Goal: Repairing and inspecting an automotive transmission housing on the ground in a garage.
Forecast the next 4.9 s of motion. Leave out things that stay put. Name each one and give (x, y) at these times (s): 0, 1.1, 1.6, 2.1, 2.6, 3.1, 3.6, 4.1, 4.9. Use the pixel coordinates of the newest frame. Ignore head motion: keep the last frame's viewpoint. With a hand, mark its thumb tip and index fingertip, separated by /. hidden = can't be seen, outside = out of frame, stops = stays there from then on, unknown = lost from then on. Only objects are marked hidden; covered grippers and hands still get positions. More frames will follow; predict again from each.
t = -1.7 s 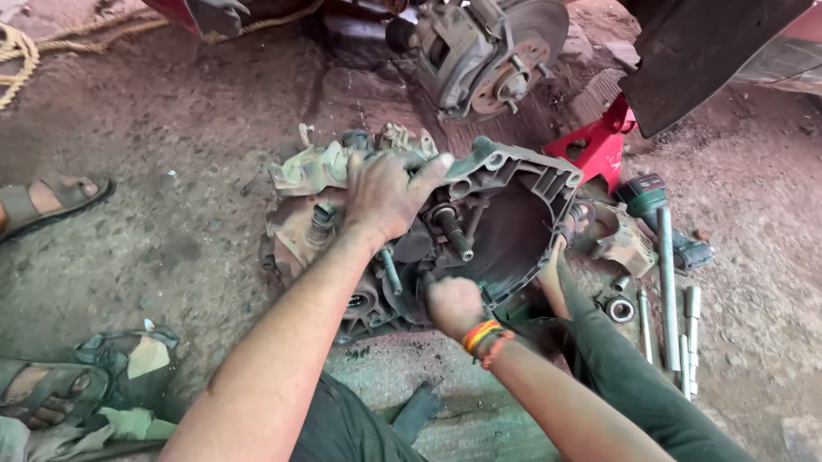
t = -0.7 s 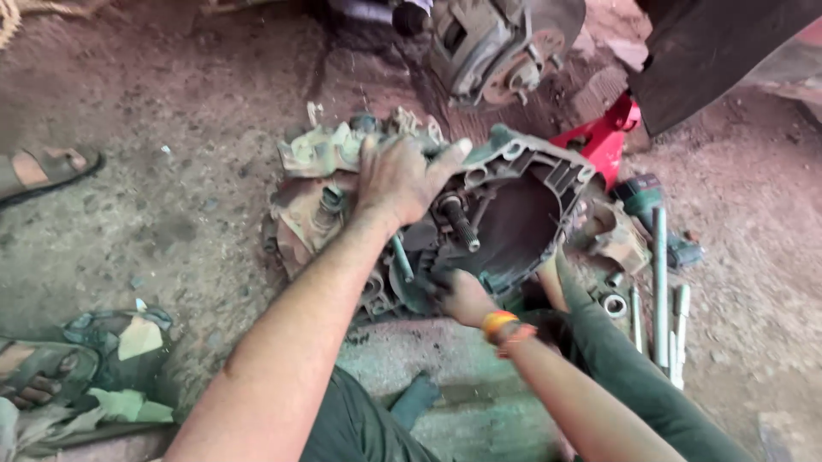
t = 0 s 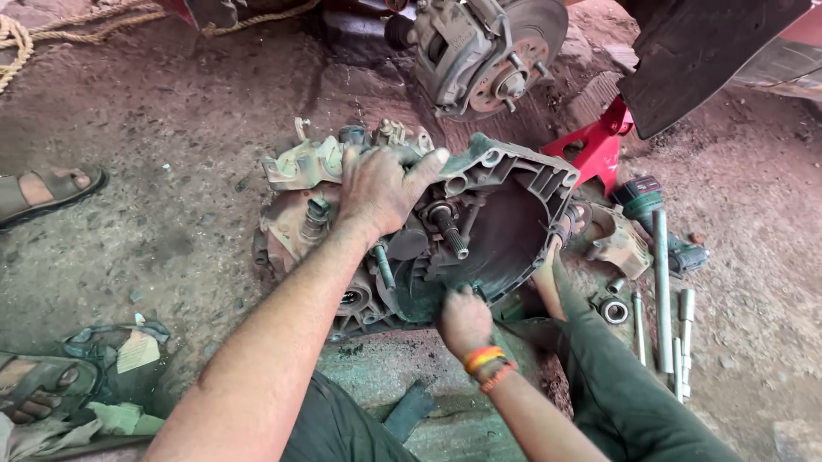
grey metal transmission housing: (414, 234) (410, 232) (415, 228) (443, 239) (439, 245) (435, 250) (421, 244) (403, 236) (398, 228)
thin flat metal scraper blade: (464, 290) (455, 293) (448, 288) (427, 306) (426, 322) (426, 338) (505, 289) hidden hidden
left hand: (446, 155)/(422, 167) (446, 156)/(423, 166) (467, 183)/(431, 179) (495, 238)/(463, 197) (502, 248)/(467, 208) (500, 254)/(466, 217) (478, 198)/(456, 180) (470, 187)/(439, 183) (471, 185)/(434, 179)
right hand: (447, 310)/(449, 301) (444, 316)/(438, 308) (442, 307)/(440, 295) (434, 316)/(424, 303) (437, 313)/(435, 303) (434, 337)/(433, 333) (510, 303)/(514, 291) (507, 257)/(510, 253) (495, 265)/(494, 262)

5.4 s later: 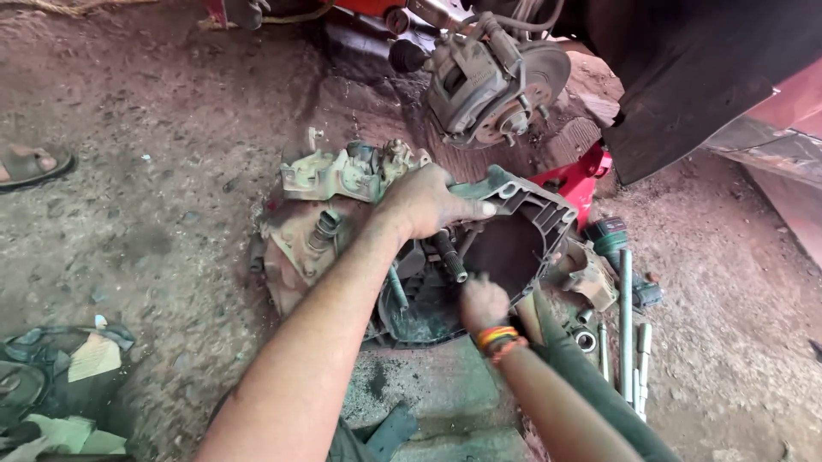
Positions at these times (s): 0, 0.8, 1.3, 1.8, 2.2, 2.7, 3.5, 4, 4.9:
grey metal transmission housing: (414, 246) (413, 253) (412, 253) (421, 255) (421, 255) (424, 254) (431, 261) (442, 265) (450, 259)
thin flat metal scraper blade: hidden (443, 295) (439, 295) (451, 291) hidden hidden hidden (427, 265) (435, 273)
left hand: (491, 215)/(450, 204) (490, 216)/(455, 206) (490, 217)/(456, 210) (488, 216)/(463, 210) (489, 218)/(458, 212) (489, 218)/(463, 214) (492, 219)/(463, 217) (508, 196)/(461, 199) (500, 195)/(463, 192)
right hand: (471, 294)/(471, 287) (450, 297)/(461, 297) (444, 297)/(453, 297) (448, 293)/(453, 292) (443, 289)/(446, 286) (442, 288)/(440, 287) (431, 288)/(432, 280) (428, 287)/(431, 276) (426, 282)/(429, 275)

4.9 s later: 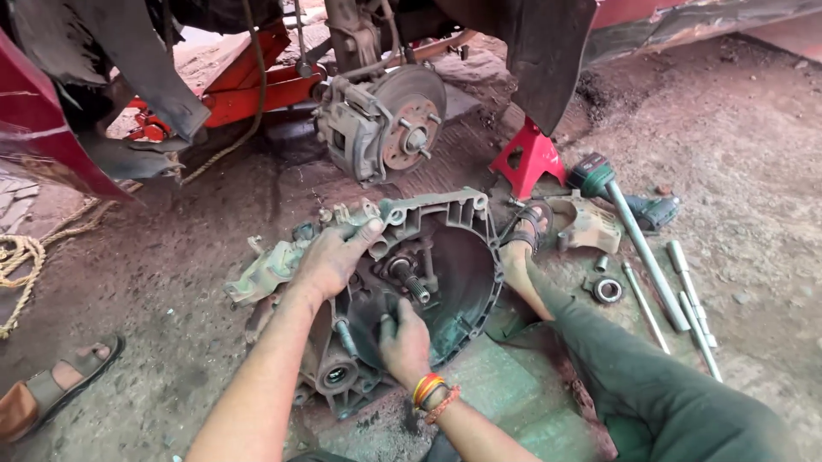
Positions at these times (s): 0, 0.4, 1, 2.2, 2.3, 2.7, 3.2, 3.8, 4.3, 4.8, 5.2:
grey metal transmission housing: (372, 295) (369, 305) (355, 307) (366, 301) (363, 303) (353, 305) (349, 311) (344, 308) (350, 307) (343, 302) (341, 305)
thin flat metal scraper blade: (390, 305) hidden hidden hidden hidden (464, 335) (464, 329) hidden hidden hidden hidden
left hand: (377, 225)/(366, 231) (376, 224)/(364, 247) (373, 219)/(357, 239) (380, 217)/(359, 241) (378, 220)/(358, 241) (366, 230)/(350, 224) (368, 229)/(352, 236) (365, 232)/(352, 245) (368, 231)/(353, 240) (365, 232)/(350, 251) (362, 232)/(353, 242)
right hand: (384, 318)/(386, 310) (463, 293)/(457, 272) (489, 288)/(483, 277) (498, 328)/(504, 318) (502, 334)/(513, 323) (465, 344)/(467, 338) (476, 338)/(476, 331) (484, 287)/(476, 263) (460, 281)/(461, 276) (457, 301)/(458, 300) (451, 326)/(456, 320)

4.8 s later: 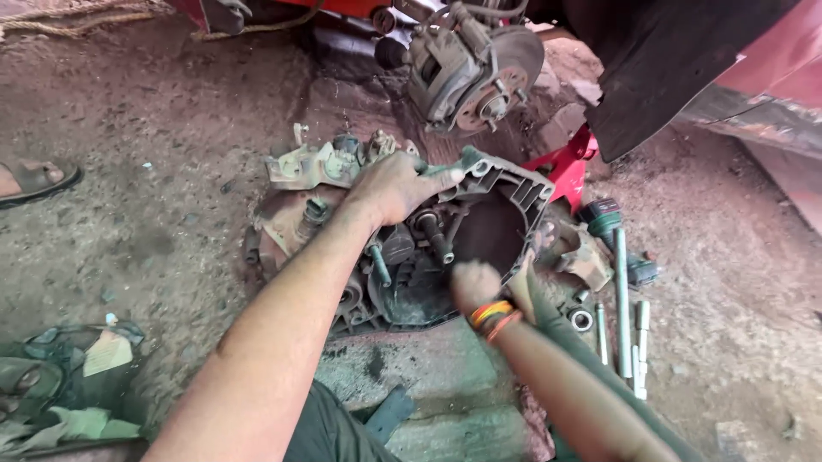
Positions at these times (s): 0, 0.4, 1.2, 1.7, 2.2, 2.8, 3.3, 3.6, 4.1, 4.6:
grey metal transmission housing: (398, 239) (396, 241) (400, 243) (399, 240) (403, 241) (407, 245) (405, 239) (408, 240) (407, 241) (415, 241)
thin flat metal scraper blade: hidden hidden hidden (416, 301) (419, 288) (404, 289) (407, 265) hidden hidden hidden
left hand: (462, 179)/(418, 191) (463, 178)/(427, 184) (467, 180)/(428, 179) (465, 180)/(429, 189) (466, 184)/(447, 181) (467, 184)/(442, 187) (464, 178)/(435, 182) (466, 181)/(433, 187) (469, 181)/(428, 190) (471, 183)/(439, 179)
right hand: (461, 281)/(461, 280) (446, 301)/(452, 297) (442, 300)/(449, 297) (422, 312)/(428, 308) (421, 312)/(426, 307) (413, 307)/(412, 300) (411, 287)/(411, 288) (411, 298)/(408, 296) (406, 298)/(408, 296) (420, 341)/(420, 336)

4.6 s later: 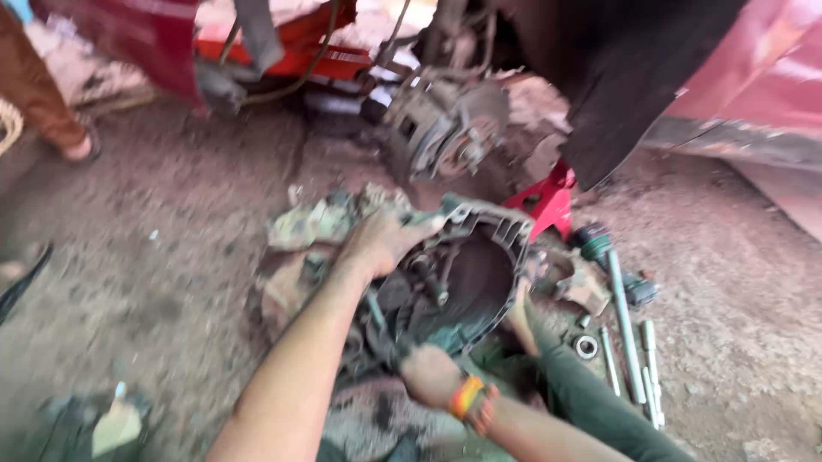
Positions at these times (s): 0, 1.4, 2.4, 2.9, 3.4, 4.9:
grey metal transmission housing: (396, 282) (397, 274) (451, 265) (415, 275) (412, 273) (414, 284)
thin flat metal scraper blade: hidden (482, 342) (477, 299) (454, 259) (465, 263) hidden
left hand: (441, 224)/(415, 222) (454, 273)/(440, 252) (462, 275)/(475, 245) (454, 198)/(421, 211) (448, 199)/(402, 227) (453, 203)/(422, 201)
right hand: (419, 379)/(418, 373) (491, 352)/(488, 347) (481, 318)/(477, 309) (457, 259)/(461, 257) (457, 261)/(461, 252) (421, 265)/(426, 258)

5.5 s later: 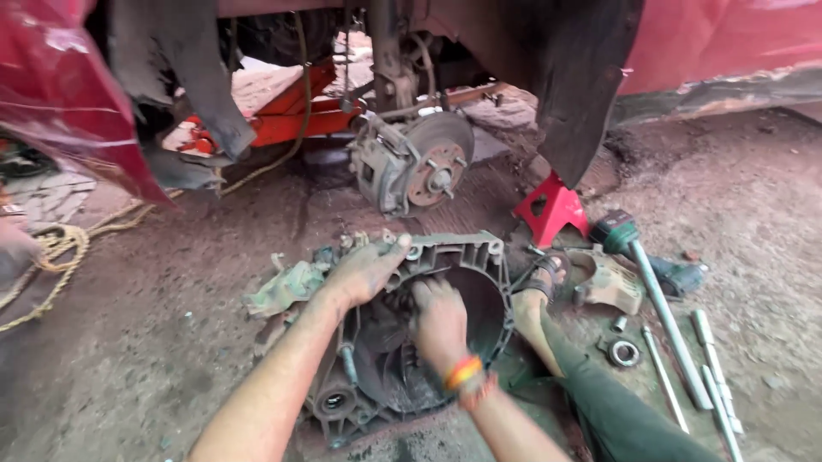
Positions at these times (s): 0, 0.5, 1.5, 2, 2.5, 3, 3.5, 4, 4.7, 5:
grey metal transmission housing: (385, 331) (390, 323) (407, 306) (386, 331) (384, 326) (380, 325) (375, 325) stops
thin flat metal scraper blade: hidden (396, 313) (430, 351) (503, 432) (498, 351) (485, 353) hidden hidden (463, 346) (460, 347)
left hand: (409, 236)/(399, 248) (383, 218)/(410, 248) (381, 232)/(382, 226) (404, 223)/(411, 236) (416, 229)/(395, 242) (414, 231)/(409, 248) (410, 232)/(406, 260) (414, 233)/(406, 259) (410, 233)/(409, 258) (410, 232)/(406, 248)
right hand: (411, 315)/(411, 299) (396, 330)/(403, 321) (443, 367)/(441, 353) (517, 438)/(521, 432) (512, 362)/(507, 341) (500, 366)/(507, 367) (478, 359)/(481, 353) (473, 341)/(476, 340) (461, 353)/(467, 349) (458, 356)/(459, 351)

